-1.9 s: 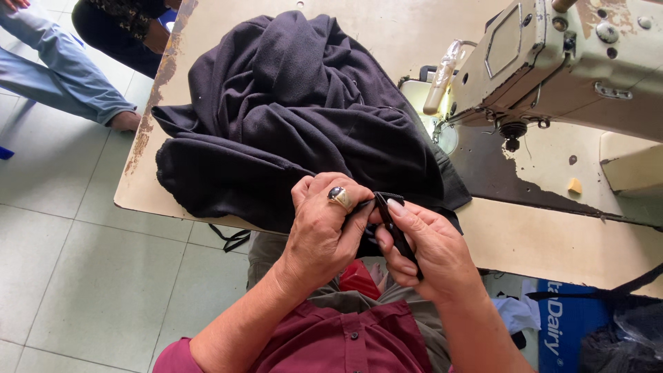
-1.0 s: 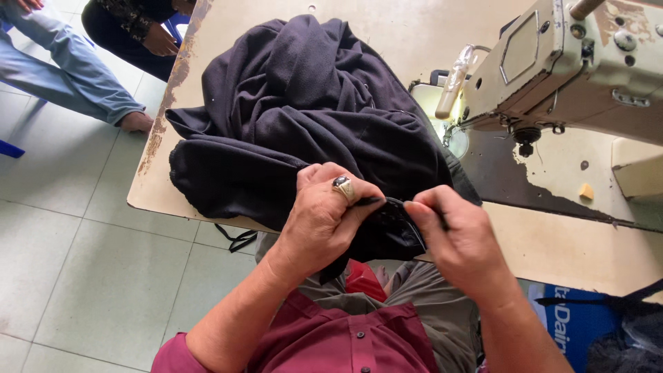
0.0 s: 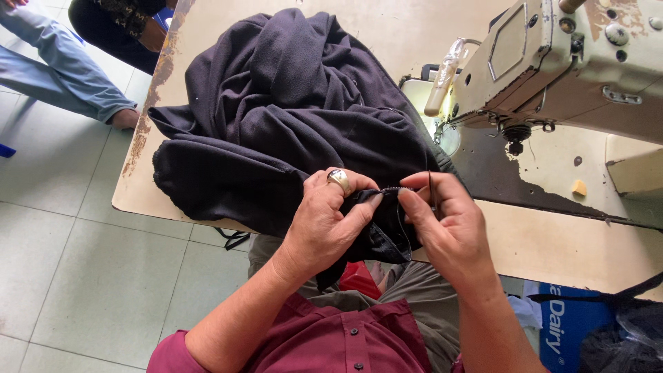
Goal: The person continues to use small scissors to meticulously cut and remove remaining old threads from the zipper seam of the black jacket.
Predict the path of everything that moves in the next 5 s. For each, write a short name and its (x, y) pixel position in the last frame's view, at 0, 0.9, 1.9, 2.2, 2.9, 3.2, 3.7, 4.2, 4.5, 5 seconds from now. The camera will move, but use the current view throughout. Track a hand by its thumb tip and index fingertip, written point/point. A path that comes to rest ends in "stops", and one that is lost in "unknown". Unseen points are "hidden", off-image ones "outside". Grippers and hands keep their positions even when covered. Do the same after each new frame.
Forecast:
small black scissors (thread snips): (432, 195) (407, 239) (405, 234) (434, 194) (422, 194) (418, 192) (422, 194) (408, 237) stops
right hand: (413, 197)/(408, 191) (406, 213)/(385, 224) (385, 206)/(388, 217) (409, 188)/(400, 203) (392, 198)/(388, 196) (386, 198)/(384, 193) (392, 194)/(394, 183) (408, 212)/(377, 233) stops

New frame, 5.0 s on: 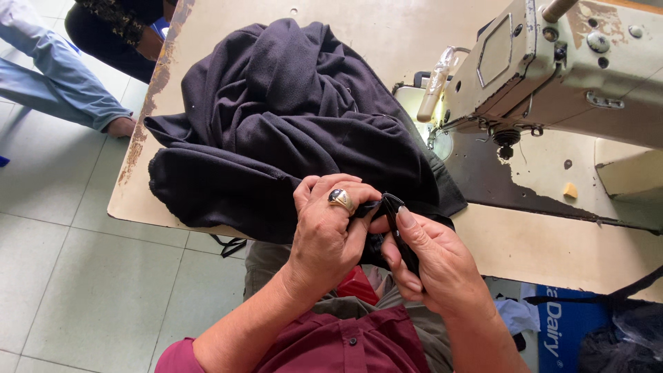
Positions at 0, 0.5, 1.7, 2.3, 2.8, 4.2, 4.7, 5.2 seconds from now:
small black scissors (thread snips): (403, 241) (403, 240) (407, 237) (419, 211) (426, 189) (401, 245) (439, 217) (422, 180)
left hand: (367, 212)/(379, 203) (370, 212)/(379, 206) (378, 211)/(380, 208) (385, 211)/(385, 205) (373, 211)/(374, 203) (361, 211)/(376, 209) stops
right hand: (403, 214)/(374, 230) (401, 214)/(374, 230) (404, 215)/(379, 230) (388, 219)/(400, 208) (405, 183)/(391, 201) (403, 214)/(374, 238) (435, 212)/(404, 220) (395, 184)/(390, 199)

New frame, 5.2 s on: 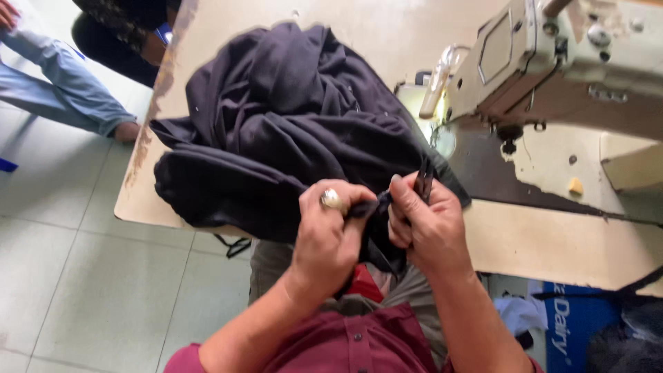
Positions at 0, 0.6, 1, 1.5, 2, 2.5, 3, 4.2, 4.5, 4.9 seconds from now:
small black scissors (thread snips): (424, 183) (414, 222) (412, 228) (400, 226) (405, 212) (391, 247) (394, 245) stops
left hand: (368, 214)/(371, 207) (360, 214)/(373, 214) (377, 228)/(359, 219) (350, 215)/(354, 210) (355, 210)/(355, 205) (357, 213)/(357, 208) (359, 215)/(359, 209) (363, 219)/(363, 214) stops
right hand: (397, 188)/(393, 203) (382, 226)/(379, 228) (383, 225)/(381, 223) (373, 221)/(368, 217) (377, 209)/(377, 197) (396, 220)/(362, 238) (394, 219)/(364, 238) (392, 221)/(367, 239) (394, 222)/(366, 240) (397, 222)/(370, 239)

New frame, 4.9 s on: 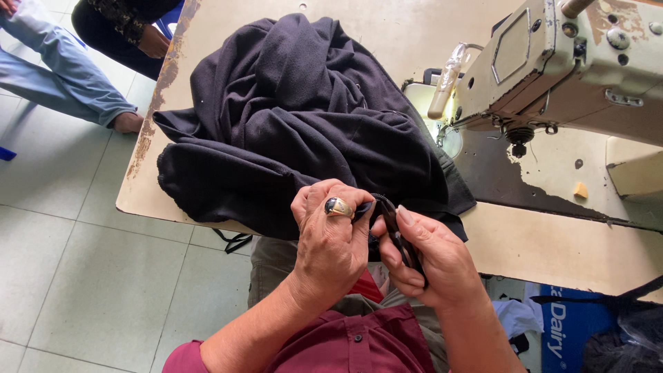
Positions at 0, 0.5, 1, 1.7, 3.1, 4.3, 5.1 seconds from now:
small black scissors (thread snips): (402, 242) (400, 242) (399, 239) (418, 213) (410, 209) (405, 206) (437, 188)
left hand: (370, 213)/(369, 207) (368, 212)/(368, 209) (370, 213)/(368, 208) (370, 209)/(369, 201) (379, 212)/(383, 209) (372, 211)/(382, 211) (384, 208)/(387, 208)
right hand: (403, 218)/(374, 234) (401, 217)/(372, 234) (401, 216)/(372, 233) (388, 215)/(389, 214) (405, 213)/(406, 197) (398, 211)/(401, 200) (400, 200)/(401, 218)

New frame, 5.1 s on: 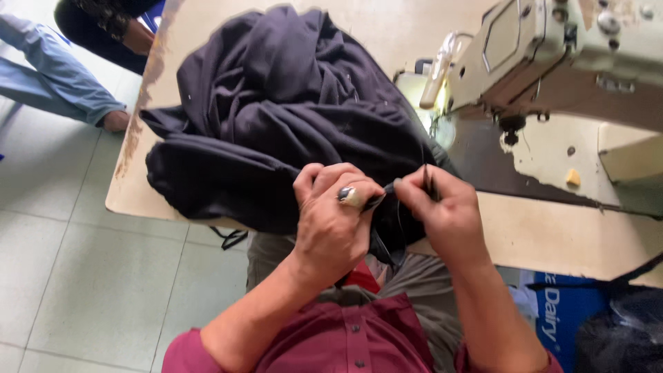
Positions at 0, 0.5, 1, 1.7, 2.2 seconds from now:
black jacket: (297, 124) (297, 130) (298, 140) (291, 161) (291, 139)
small black scissors (thread snips): (430, 186) (444, 188) (457, 190) (400, 170) (407, 161)
left hand: (377, 208)/(380, 208) (369, 205)/(373, 192) (360, 242)/(366, 237) (350, 281)/(362, 282) (354, 210)/(360, 204)
right hand: (393, 199)/(394, 217) (407, 210)/(391, 195) (438, 177)/(439, 170) (368, 191)/(377, 149) (368, 155)/(361, 155)

